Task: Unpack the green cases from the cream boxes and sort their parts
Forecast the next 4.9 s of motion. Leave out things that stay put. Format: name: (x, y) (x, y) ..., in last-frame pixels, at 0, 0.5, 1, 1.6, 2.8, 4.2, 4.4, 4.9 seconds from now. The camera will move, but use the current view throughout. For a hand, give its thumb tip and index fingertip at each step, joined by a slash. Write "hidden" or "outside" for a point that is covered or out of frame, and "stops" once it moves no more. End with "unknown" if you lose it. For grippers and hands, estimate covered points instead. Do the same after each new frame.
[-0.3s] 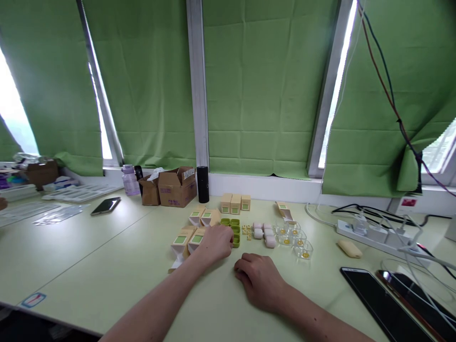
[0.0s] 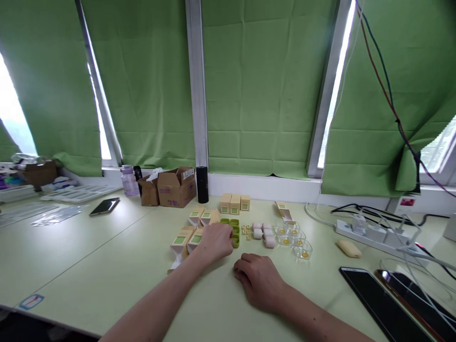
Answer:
cream box with green label: (245, 202) (245, 202) (245, 202) (244, 203) (251, 249) (257, 250) stops
left hand: (230, 242)/(230, 241) (231, 231)/(230, 238) (233, 230)/(231, 237) (234, 230)/(232, 237) (235, 228)/(243, 228) (240, 247)/(246, 251) (239, 246)/(249, 234) (255, 258)/(256, 239)
right hand: (241, 275)/(237, 276) (253, 259)/(242, 253) (251, 204)/(250, 198) (245, 207)/(246, 197) (260, 253)/(255, 236) (272, 247)/(267, 235) stops

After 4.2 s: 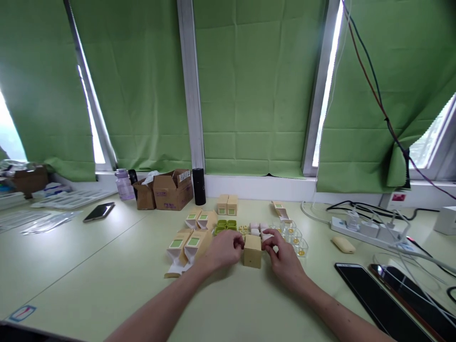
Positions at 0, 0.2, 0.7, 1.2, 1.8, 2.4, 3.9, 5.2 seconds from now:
cream box with green label: (252, 251) (253, 250) (254, 249) (254, 244) stops
left hand: (236, 248)/(242, 252) (236, 247)/(245, 235) (252, 258)/(252, 239) (256, 255)/(252, 237) (251, 248)/(255, 245) (253, 248)/(254, 241) (248, 249)/(254, 226) (250, 253)/(260, 233)
right hand: (268, 247)/(263, 235) (269, 246)/(263, 235) (268, 243)/(262, 234) (263, 247)/(263, 230) (265, 256)/(265, 233) (262, 252)/(266, 230) (278, 240)/(265, 229) (261, 244)/(258, 247)

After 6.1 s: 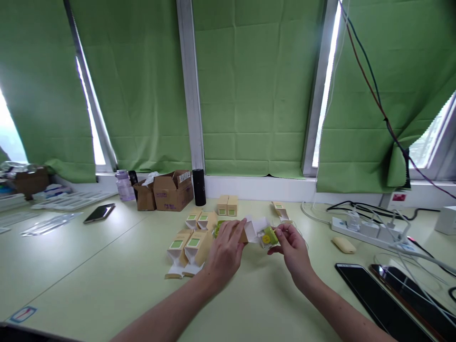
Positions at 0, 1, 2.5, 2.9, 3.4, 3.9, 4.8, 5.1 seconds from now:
cream box with green label: (244, 232) (236, 220) (260, 227) stops
green case lid: (271, 236) (256, 262) stops
clear plastic case base: (264, 239) (256, 273) stops
left hand: (241, 240)/(247, 219) (229, 218)/(233, 219) (252, 243)/(250, 227) (250, 243)/(249, 226) (251, 242)/(249, 227) (247, 253)/(249, 229) (245, 238)/(246, 228) (253, 244)/(248, 229)
right hand: (276, 227)/(276, 233) (261, 255)/(258, 258) (263, 233)/(259, 232) (263, 234)/(259, 231) (262, 235)/(259, 231) (262, 234)/(258, 233) (263, 232)/(260, 236) (264, 234)/(259, 244)

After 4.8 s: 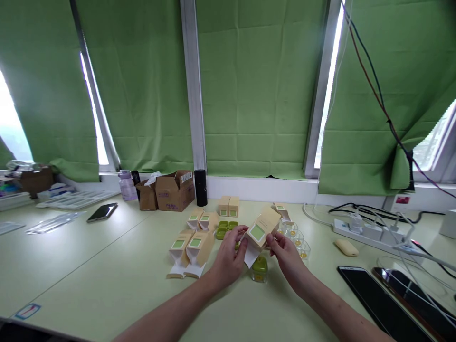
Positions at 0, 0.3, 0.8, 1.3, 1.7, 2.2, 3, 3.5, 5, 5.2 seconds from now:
cream box with green label: (262, 229) (262, 231) (264, 235) (263, 238) (263, 238) (255, 232) (250, 225) (236, 213) (262, 207) (266, 207)
left hand: (247, 239)/(248, 229) (256, 245)/(250, 230) (251, 242)/(252, 239) (254, 239)/(252, 246) (253, 238)/(249, 246) (235, 233)/(241, 232) (232, 229)/(236, 232) (230, 215)/(228, 225) (242, 225)/(239, 225) (243, 225)/(239, 225)
right hand: (266, 233)/(262, 237) (266, 235)/(261, 245) (269, 233)/(261, 239) (269, 234)/(262, 237) (269, 233)/(264, 240) (273, 232)/(271, 231) (271, 233)/(269, 234) (255, 242)/(249, 234) (266, 214)/(259, 211) (268, 214)/(265, 212)

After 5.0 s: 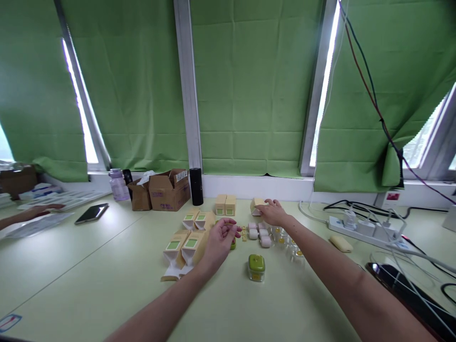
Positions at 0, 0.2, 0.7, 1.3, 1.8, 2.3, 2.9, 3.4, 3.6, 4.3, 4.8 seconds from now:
cream box with green label: (259, 206) (263, 205) (263, 205) (262, 205) (268, 209) stops
green case lid: (256, 262) (256, 262) (256, 262) (256, 262) (256, 253) (252, 235) (254, 233) (252, 233) (251, 236) (250, 241) (244, 235)
clear plastic case base: (256, 275) (256, 275) (256, 275) (256, 275) (257, 266) (251, 244) (259, 238) stops
small gold ring fitting: (256, 258) (256, 258) (256, 258) (256, 258) (256, 247) (248, 229) (249, 228) (246, 227) (244, 230) (242, 239) (236, 234)
left hand: (240, 225)/(236, 225) (240, 225)/(236, 225) (241, 226)/(237, 226) (252, 263)/(256, 238) (255, 264)/(256, 248) (246, 234)/(247, 231) (244, 236)/(250, 230) (246, 235)/(249, 229) (246, 233)/(248, 229) (242, 237)/(242, 243) (236, 230)/(237, 232)
right hand: (263, 213)/(256, 210) (265, 213)/(262, 211) (257, 212)/(257, 212) (263, 207)/(261, 212) (257, 230)/(258, 229) (257, 238)/(253, 238) (263, 233)/(254, 234) (260, 236)/(261, 226) (255, 242)/(261, 225) (251, 252)/(255, 227) (253, 249)/(256, 226)

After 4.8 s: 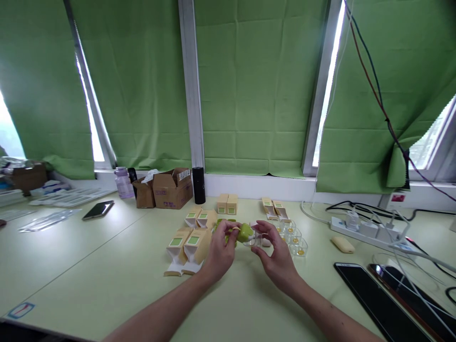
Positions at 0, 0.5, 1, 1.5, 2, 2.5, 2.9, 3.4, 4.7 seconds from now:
green case lid: (244, 233) (232, 224) (235, 226) (237, 227) (238, 229) (242, 237) (248, 235) (255, 230) (246, 237)
clear plastic case base: (256, 237) (256, 228) (284, 237) (285, 248) (281, 250) hidden hidden hidden hidden
small white inner case: hidden (237, 225) (241, 229) (243, 230) (244, 232) (249, 240) (255, 236) (261, 236) (254, 240)
small gold ring fitting: (237, 231) (226, 222) (230, 223) (232, 223) (232, 226) (236, 235) (239, 234) (237, 232) hidden
left hand: (237, 228)/(238, 229) (229, 218)/(227, 225) (233, 220)/(230, 226) (235, 221)/(231, 228) (236, 224)/(231, 230) (241, 237)/(236, 239) (238, 228)/(238, 238) (237, 224)/(236, 234) (251, 241)/(254, 232)
right hand: (253, 246)/(256, 224) (260, 240)/(257, 237) (290, 234)/(286, 237) (296, 246)/(290, 248) (284, 237)/(279, 232) (260, 244)/(245, 236) (255, 242)/(251, 230) (263, 231)/(256, 232) (257, 246)/(250, 232)

